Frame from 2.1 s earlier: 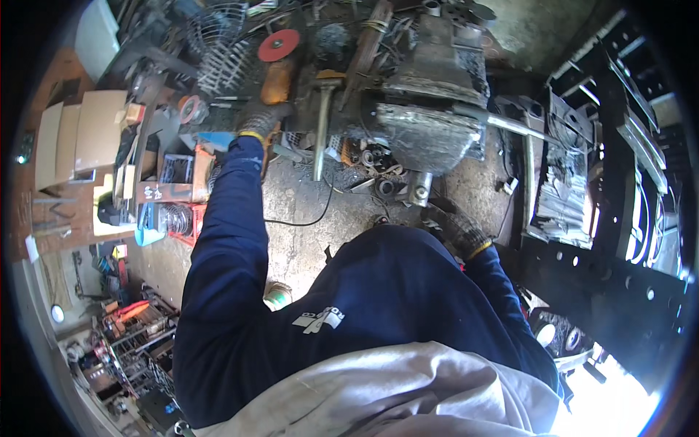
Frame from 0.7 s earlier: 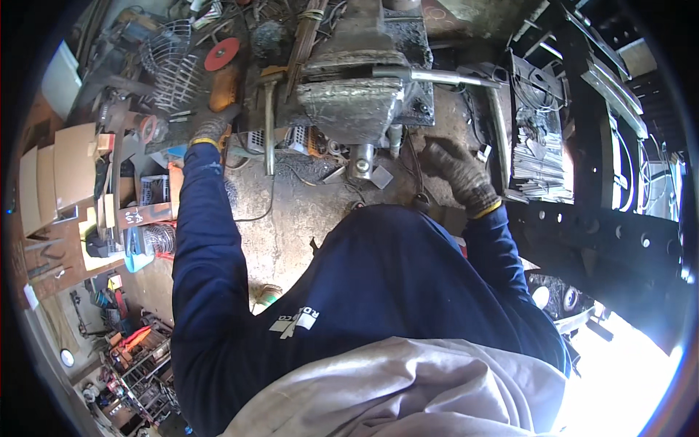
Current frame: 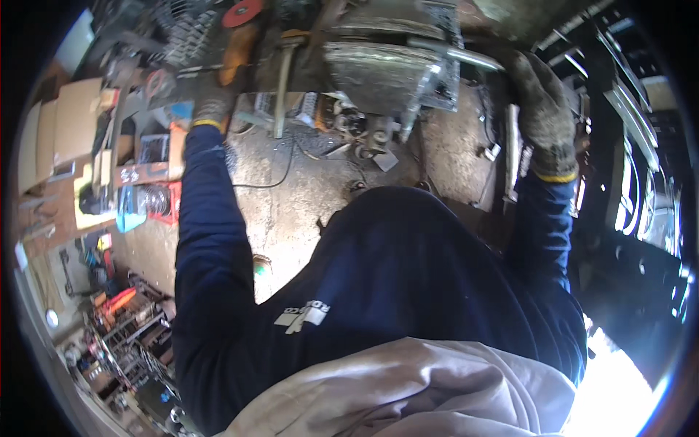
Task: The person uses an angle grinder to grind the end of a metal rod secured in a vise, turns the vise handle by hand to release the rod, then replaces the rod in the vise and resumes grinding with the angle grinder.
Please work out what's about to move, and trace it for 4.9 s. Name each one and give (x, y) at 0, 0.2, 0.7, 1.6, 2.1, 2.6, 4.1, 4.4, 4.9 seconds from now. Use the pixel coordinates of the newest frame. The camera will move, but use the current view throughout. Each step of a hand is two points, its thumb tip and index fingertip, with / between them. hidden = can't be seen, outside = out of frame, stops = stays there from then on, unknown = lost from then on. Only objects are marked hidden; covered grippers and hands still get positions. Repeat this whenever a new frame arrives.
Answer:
steel vise handle: (379, 142) (379, 142) (380, 144) (381, 151) (457, 151) (463, 149) (410, 156) (429, 159) (465, 139)
left hand: (249, 70)/(224, 67) (247, 72)/(221, 69) (387, 168)/(377, 142) (417, 156)/(413, 155) (460, 142)/(501, 146) (448, 117)/(493, 133) (437, 164)/(441, 161) (464, 171)/(473, 169) (434, 131)/(465, 137)
right hand: (520, 61)/(502, 51) (514, 72)/(505, 54) (508, 72)/(499, 49) (490, 72)/(488, 60) (479, 82)/(483, 61) (478, 75)/(480, 49) (476, 75)/(478, 47) (478, 73)/(478, 49) (478, 74)/(476, 56)

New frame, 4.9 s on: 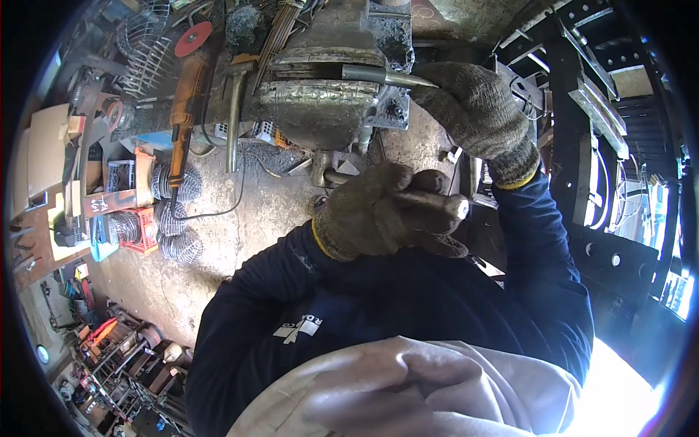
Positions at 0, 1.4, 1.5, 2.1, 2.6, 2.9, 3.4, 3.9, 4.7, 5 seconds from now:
steel vise handle: (393, 193) (390, 189) (392, 189) (399, 192) (402, 193) (401, 193) (401, 192) (395, 191) (389, 187) (343, 177)
left hand: (372, 169)/(402, 177) (423, 193)/(444, 190) (420, 190)/(446, 187) (416, 181)/(455, 185) (414, 182)/(449, 181) (415, 183)/(450, 182) (419, 183)/(451, 186) (411, 185)/(449, 184) (422, 185)/(442, 185) (375, 182)/(380, 179)
right hand: (419, 96)/(418, 74) (416, 96)/(416, 70) (415, 97)/(416, 70) (419, 99)/(418, 72) (421, 97)/(416, 84) (424, 106)/(416, 96) (414, 92)/(408, 82) stops

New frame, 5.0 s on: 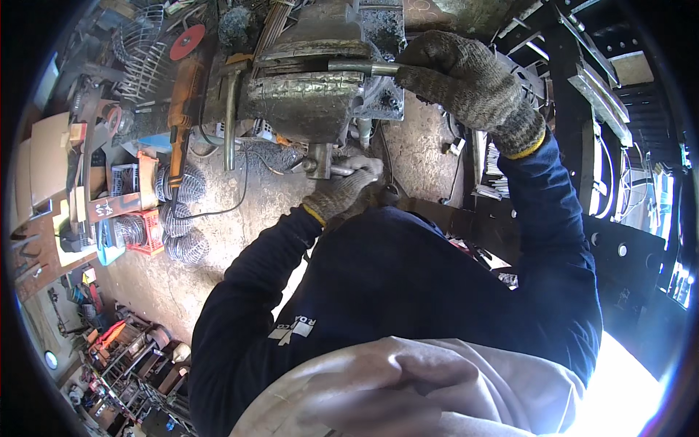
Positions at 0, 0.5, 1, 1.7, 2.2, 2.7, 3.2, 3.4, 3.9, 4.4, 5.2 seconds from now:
steel rod with thicker end: (386, 69) (388, 69) (392, 70) (400, 74) stops
steel vise handle: (342, 170) (340, 171) (339, 169) (333, 177) (330, 168) (329, 165) (330, 160) (332, 154) (318, 142) (314, 146) (310, 160)
left hand: (374, 174)/(380, 171) (370, 172)/(373, 172) (372, 170)/(375, 169) (362, 188)/(367, 182) (356, 188)/(363, 180) (368, 177)/(376, 168) (347, 181)/(360, 164) (351, 181)/(364, 162) (341, 179)/(355, 162) (335, 171)/(348, 160) (329, 173)/(345, 161)
right hand: (404, 81)/(402, 70) (402, 81)/(399, 63) (407, 87)/(399, 66) (422, 85)/(420, 45) (311, 159)/(358, 126) (300, 157)/(344, 139) (305, 155)/(330, 134) (313, 167)/(334, 154) (296, 150)/(307, 127) (303, 151)/(306, 126) (302, 141)/(313, 121)

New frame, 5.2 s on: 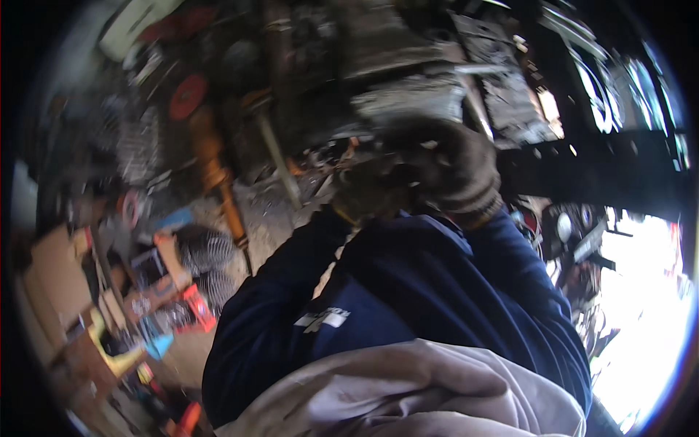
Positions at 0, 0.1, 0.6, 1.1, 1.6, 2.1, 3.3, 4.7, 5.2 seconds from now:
orange angle grinder with red disc: (211, 156) (211, 156) (201, 143) (202, 178) (453, 158) (384, 207) (463, 161) (441, 149) (441, 147)
steel vise handle: (404, 162) (406, 163) (418, 171) (429, 167) stops
left hand: (400, 175)/(407, 159) (398, 177)/(399, 163) (228, 150)/(189, 148) (228, 173)/(211, 165) (483, 211)/(435, 159) (509, 233)/(411, 173) (479, 214)/(434, 181) (483, 186)/(446, 158) (487, 185)/(446, 156)
right hand: (405, 147)/(402, 127) (401, 159)/(404, 131) (426, 178)/(430, 153) (456, 184)/(452, 157) (502, 212)/(459, 160) (470, 267)/(432, 225) (466, 190)/(458, 158) (456, 182)/(441, 144) (455, 177)/(435, 142)

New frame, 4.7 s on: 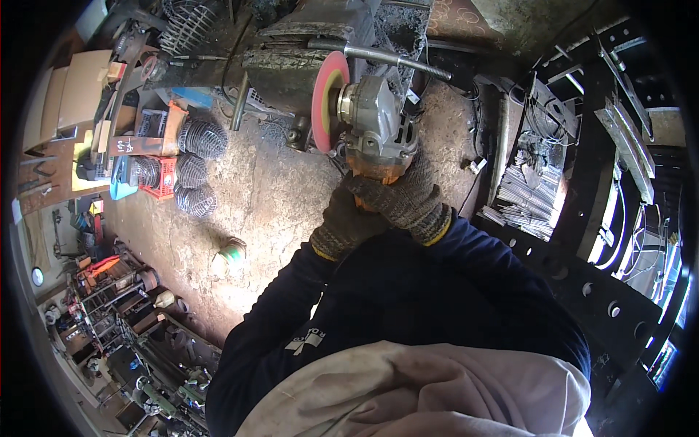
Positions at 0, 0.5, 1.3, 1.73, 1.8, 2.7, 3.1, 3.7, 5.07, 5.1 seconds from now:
orange angle grinder with red disc: (375, 151) (377, 150) (373, 144) (373, 146) (373, 146) (371, 142) (371, 141) (372, 135) stops
left hand: (399, 216)/(379, 164) (401, 216)/(378, 162) (392, 216)/(372, 166) (395, 220)/(378, 172) (392, 219)/(374, 173) (383, 219)/(379, 192) (382, 217)/(377, 189) (381, 212)/(373, 182) (375, 209)/(369, 180) (375, 209)/(368, 180)
right hand: (353, 183)/(364, 141) (356, 178)/(364, 138) (346, 180)/(355, 137) (346, 180)/(360, 134) (346, 180)/(359, 135) (344, 179)/(365, 127) (343, 179)/(363, 126) (342, 177)/(370, 114) stops

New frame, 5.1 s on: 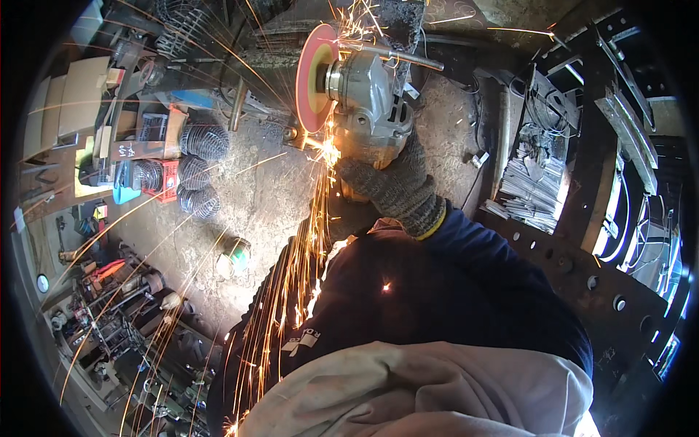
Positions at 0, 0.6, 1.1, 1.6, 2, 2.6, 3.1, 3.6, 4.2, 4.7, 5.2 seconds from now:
orange angle grinder with red disc: (367, 131) (366, 133) (365, 131) (366, 135) (364, 133) (362, 134) (362, 128) (363, 131) (352, 137) (235, 156) (196, 168)
left hand: (374, 206)/(366, 176) (375, 206)/(359, 166) (370, 213)/(367, 177) (385, 211)/(367, 169) (380, 208)/(360, 167) (378, 211)/(371, 180) (374, 206)/(358, 168) (378, 205)/(365, 167) (376, 211)/(365, 168) (325, 206)/(304, 162) (280, 211)/(259, 157)
right hand: (336, 172)/(365, 111) (336, 174)/(361, 116) (335, 168)/(364, 114) (336, 173)/(360, 117) (332, 170)/(359, 112) (333, 168)/(361, 114) (330, 168)/(361, 114) (334, 167)/(363, 113) (321, 193)/(361, 114) (323, 237)/(320, 181) (281, 251)/(261, 189)

